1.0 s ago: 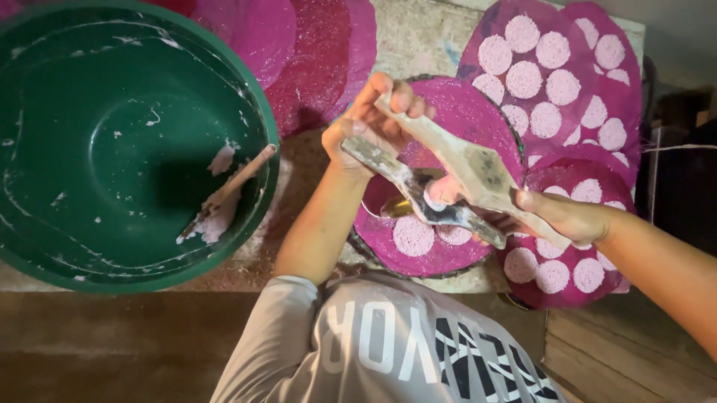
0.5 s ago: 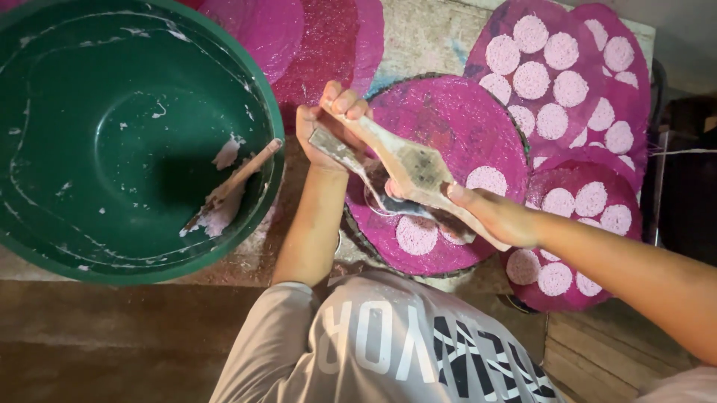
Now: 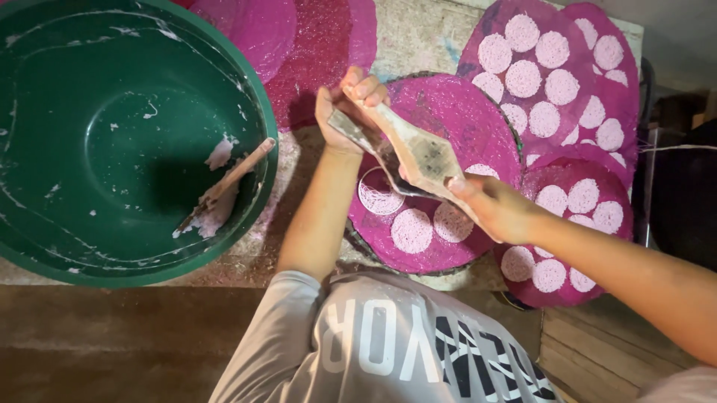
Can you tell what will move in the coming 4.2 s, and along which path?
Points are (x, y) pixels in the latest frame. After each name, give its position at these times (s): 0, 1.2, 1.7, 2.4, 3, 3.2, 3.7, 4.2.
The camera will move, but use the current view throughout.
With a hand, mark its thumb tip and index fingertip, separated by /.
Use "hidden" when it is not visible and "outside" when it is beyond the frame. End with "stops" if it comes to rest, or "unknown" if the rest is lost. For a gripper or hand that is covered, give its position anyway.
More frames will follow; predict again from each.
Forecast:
wooden hand press with brass nozzle: (412, 166) (405, 170) (566, 214) (472, 198) (433, 178) (449, 171) (437, 165) (450, 155)
thin white ring mold: (381, 191) (381, 191) (396, 176) (412, 183) (429, 191) stops
left hand: (324, 90)/(346, 91) (343, 123)/(368, 105) (391, 204)/(398, 133) (413, 97)/(479, 104) (371, 114)/(388, 115) (389, 107)/(404, 110) (378, 91)/(397, 100) (390, 73)/(409, 83)
right hand: (456, 182)/(450, 206) (457, 201)/(427, 182) (577, 287)/(533, 230) (511, 229)/(475, 238) (471, 197)/(470, 230) (483, 192)/(485, 223) (471, 187)/(464, 217) (483, 173)/(477, 202)

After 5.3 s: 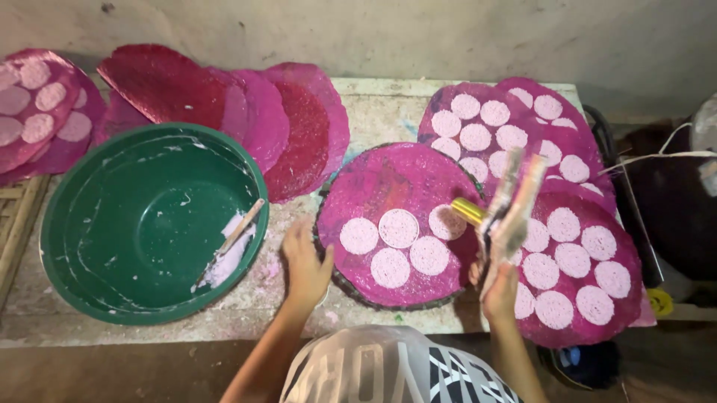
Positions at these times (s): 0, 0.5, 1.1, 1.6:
wooden hand press with brass nozzle: (504, 218) (518, 228) (527, 230) (521, 232)
left hand: (334, 248)/(315, 220) (345, 273)/(316, 250) (333, 252)/(315, 222) (367, 233)/(378, 208)
right hand: (513, 261)/(480, 258) (525, 271)/(496, 249) (525, 271)/(492, 249) (523, 278)/(497, 249)

